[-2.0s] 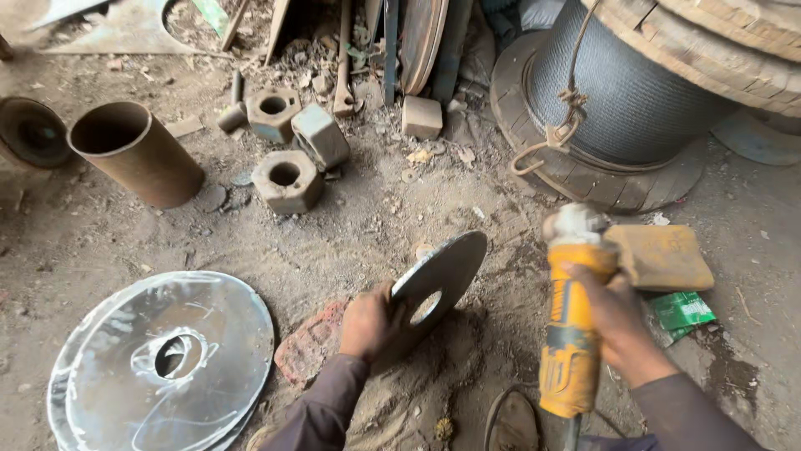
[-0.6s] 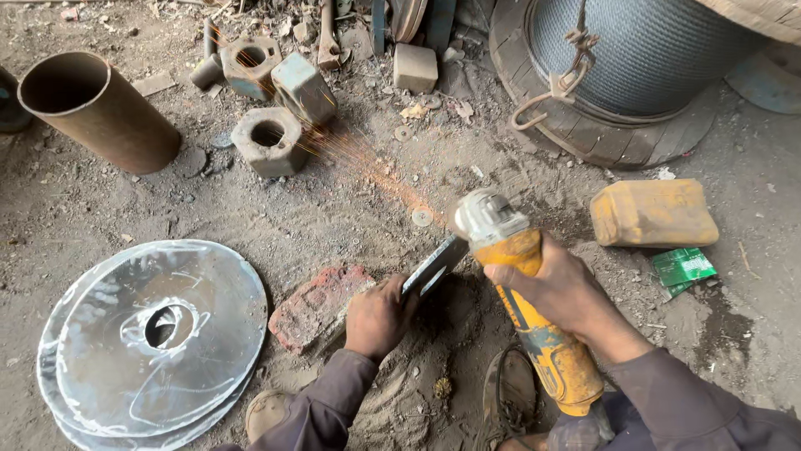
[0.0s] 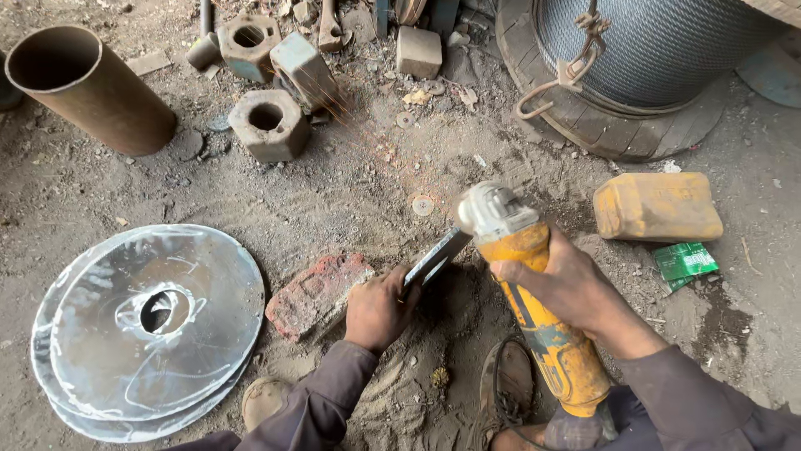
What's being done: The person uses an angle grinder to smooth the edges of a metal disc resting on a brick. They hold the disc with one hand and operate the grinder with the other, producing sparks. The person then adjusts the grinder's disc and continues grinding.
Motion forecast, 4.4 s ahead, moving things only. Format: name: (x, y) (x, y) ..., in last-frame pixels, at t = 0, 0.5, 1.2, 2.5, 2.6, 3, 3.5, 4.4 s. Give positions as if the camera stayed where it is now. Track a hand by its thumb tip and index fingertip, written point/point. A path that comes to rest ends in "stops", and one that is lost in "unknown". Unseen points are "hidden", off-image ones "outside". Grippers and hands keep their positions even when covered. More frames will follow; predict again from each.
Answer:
yellow angle grinder: (536, 303) (525, 316) (540, 294) (548, 294) (545, 295) (541, 297) (529, 290) (583, 267)
left hand: (415, 285)/(408, 274) (415, 288)/(406, 272) (408, 294)/(409, 272) (403, 300)/(390, 294) (405, 302)/(392, 295) (398, 303)/(386, 292) (394, 302)/(382, 296) (443, 235)/(427, 239)
right hand: (497, 268)/(519, 234) (479, 291)/(517, 254) (511, 246)/(508, 236) (516, 248)/(520, 232) (516, 248)/(520, 231) (510, 255)/(514, 234) (500, 246)/(515, 228) (578, 212)/(571, 214)

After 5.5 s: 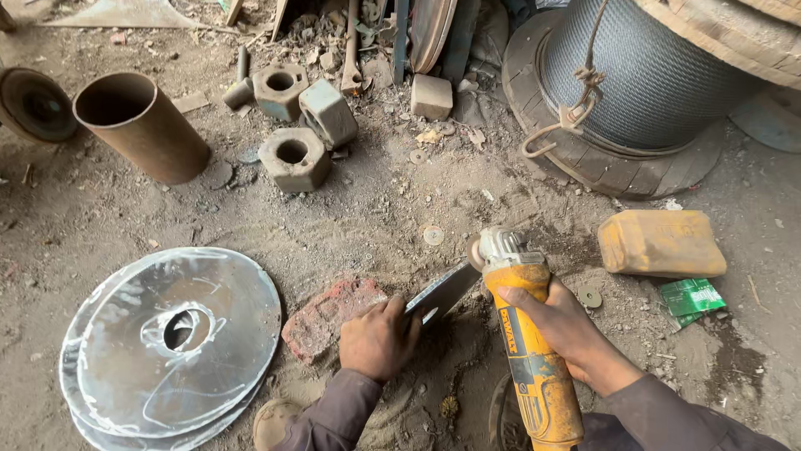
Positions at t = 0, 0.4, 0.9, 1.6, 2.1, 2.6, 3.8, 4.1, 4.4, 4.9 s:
yellow angle grinder: (529, 341) (531, 343) (530, 348) (534, 358) (531, 357) (551, 351) (552, 333) (589, 319) (579, 312) (567, 302)
small dark steel disc with a centre hole: (432, 307) (432, 311) (431, 307) (436, 310) (434, 314) (432, 316) (441, 322) (422, 318) (400, 309) (383, 272)
left hand: (413, 318)/(397, 320) (420, 321)/(401, 322) (416, 320)/(402, 308) (427, 326)/(412, 322) (422, 329)/(411, 317) (417, 324)/(409, 319) (414, 336)/(410, 316) (396, 313)/(393, 301) (366, 296)/(346, 259) outside/(553, 372)
right hand: (503, 292)/(505, 289) (502, 299)/(505, 285) (494, 305)/(502, 280) (494, 316)/(502, 287) (489, 319)/(508, 283) (516, 305)/(511, 285) (521, 282)/(529, 272) (570, 266)/(565, 261) (567, 262)/(561, 255) (571, 250)/(554, 251)

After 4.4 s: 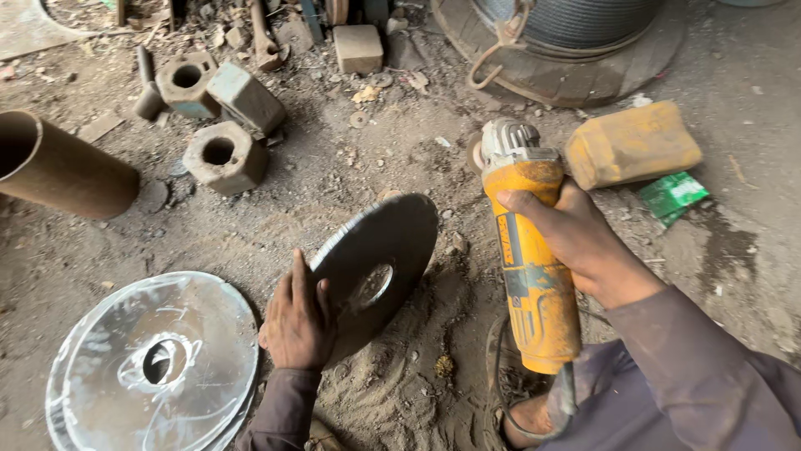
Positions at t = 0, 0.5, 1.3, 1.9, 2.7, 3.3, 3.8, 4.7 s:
yellow angle grinder: (531, 248) (512, 242) (502, 244) (439, 330) (434, 327) (438, 334) stops
small dark steel disc with a centre hole: (370, 284) (344, 252) stops
left hand: (324, 283)/(293, 251) (541, 404)/(506, 321) (500, 388)/(476, 303) (415, 318)/(424, 318) (407, 315)/(406, 316) (411, 317)/(408, 323) (417, 317)/(412, 327) (397, 319)/(390, 336)
right hand: (505, 200)/(504, 191) (507, 185)/(497, 189) (506, 189)/(500, 193) (422, 331)/(438, 297) (423, 322)/(431, 289) (427, 329)/(433, 294) (437, 318)/(437, 293) (446, 307)/(442, 289)

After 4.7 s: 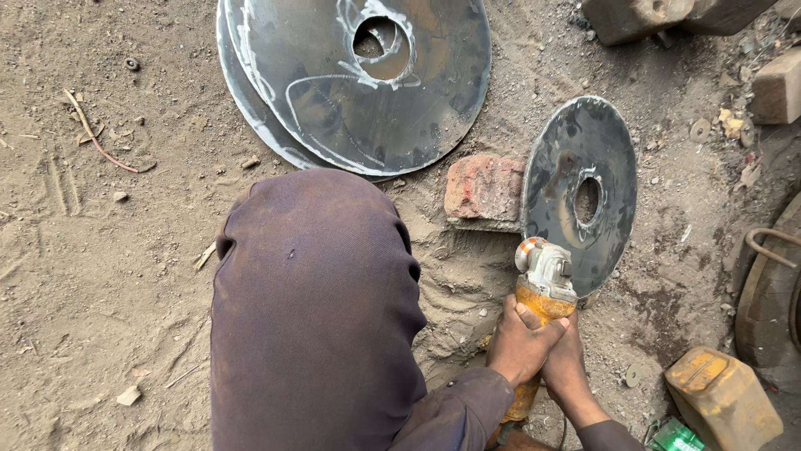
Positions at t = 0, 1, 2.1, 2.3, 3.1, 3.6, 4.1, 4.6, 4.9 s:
yellow angle grinder: (536, 331) (781, 392) (646, 367) (642, 367) (633, 368) (625, 370) (614, 357) (615, 374) (604, 399)
left hand: (574, 314)/(509, 284) (678, 377)/(659, 325) (556, 361)/(570, 317) (550, 358)/(564, 314) (540, 357)/(551, 318) (535, 357)/(546, 319) (544, 358)/(539, 313) (586, 413)/(580, 309) (654, 414)/(611, 304)
right hand: (544, 315)/(550, 297) outside/(749, 348) outside/(728, 334) outside/(723, 334) outside/(714, 333) outside/(721, 340) outside/(728, 342) (764, 400)/(702, 339) (725, 393)/(651, 328)

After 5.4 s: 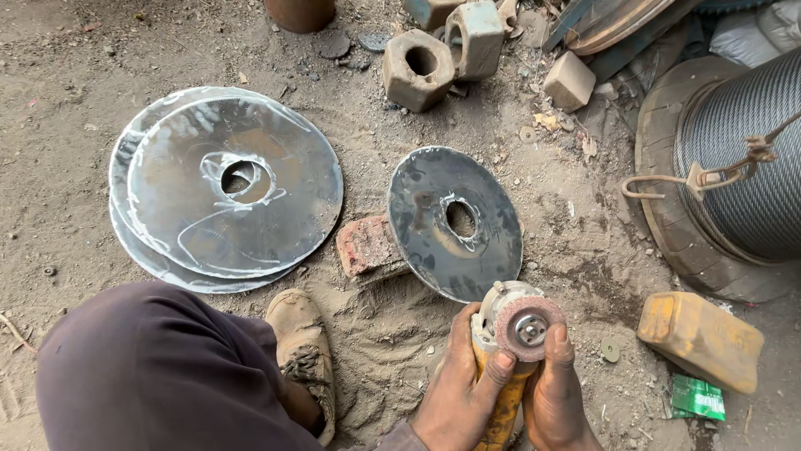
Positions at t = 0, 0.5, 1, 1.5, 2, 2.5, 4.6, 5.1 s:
yellow angle grinder: (503, 382) (501, 384) (497, 392) (496, 394) (497, 396) (506, 380) hidden (665, 444)
left hand: (511, 351)/(483, 303) (505, 348)/(481, 305) (484, 340)/(486, 315) (481, 342)/(481, 317) (499, 354)/(480, 314) (510, 376)/(474, 299) outside outside
right hand: (568, 327)/(511, 307) (559, 327)/(509, 311) (548, 334)/(501, 318) (545, 334)/(498, 322) (548, 334)/(502, 318) (605, 337)/(557, 328) unknown

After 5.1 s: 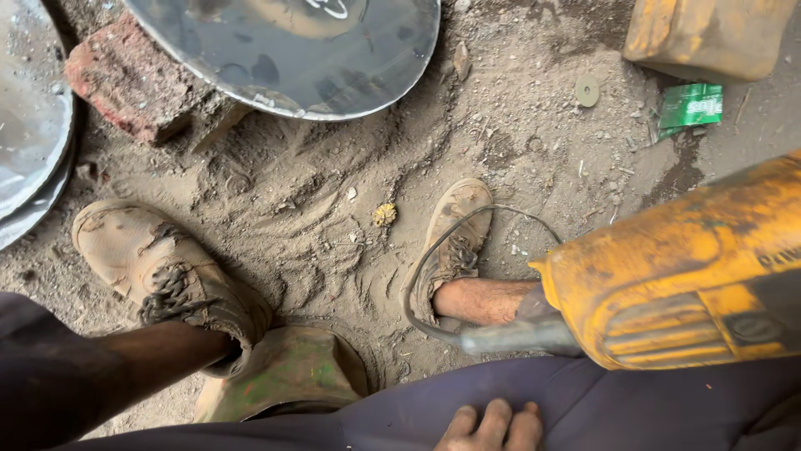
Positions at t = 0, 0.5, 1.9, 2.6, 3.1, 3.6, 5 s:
yellow angle grinder: (713, 276) (743, 169) (355, 250) (362, 231) (361, 229) (361, 229) (373, 229)
left hand: (529, 414)/(524, 408) (501, 386)/(505, 374) (393, 254)/(367, 128) (389, 238)/(364, 117) (390, 236)/(367, 128) (386, 233)/(368, 132) (394, 241)/(382, 136)

